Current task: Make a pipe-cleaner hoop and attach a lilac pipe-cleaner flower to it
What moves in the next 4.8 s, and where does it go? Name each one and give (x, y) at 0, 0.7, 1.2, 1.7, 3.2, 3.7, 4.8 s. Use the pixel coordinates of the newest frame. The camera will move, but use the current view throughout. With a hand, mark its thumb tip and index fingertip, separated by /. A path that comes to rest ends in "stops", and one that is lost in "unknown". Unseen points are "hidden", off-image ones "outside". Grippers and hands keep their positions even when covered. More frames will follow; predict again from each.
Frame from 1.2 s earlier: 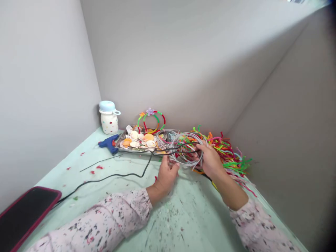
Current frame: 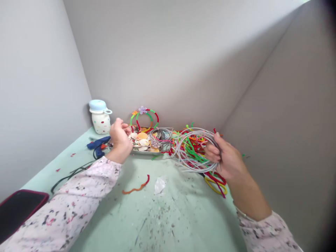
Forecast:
bundle of grey headband hoops: (198, 150) (186, 145) (164, 147) (164, 141) (156, 126) (155, 130) (173, 164)
black power cord: (87, 166) (115, 167) stops
single grey headband hoop: hidden hidden hidden hidden (195, 170) (174, 188) (178, 196)
left hand: (121, 121)/(123, 123) (182, 140)/(193, 149) (165, 136)/(167, 141) (161, 130)/(168, 139) (162, 126)/(162, 128) (157, 125)/(158, 128) (177, 149)/(173, 153)
right hand: (213, 134)/(215, 147) (195, 150)/(188, 149) (180, 160)/(177, 156) (194, 156)/(193, 150) (206, 158)/(205, 165) (178, 204)/(177, 205) (185, 154)/(182, 154)

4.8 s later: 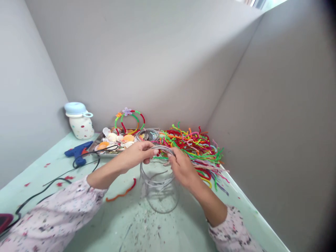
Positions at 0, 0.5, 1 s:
bundle of grey headband hoops: (158, 166) (162, 168) (163, 170)

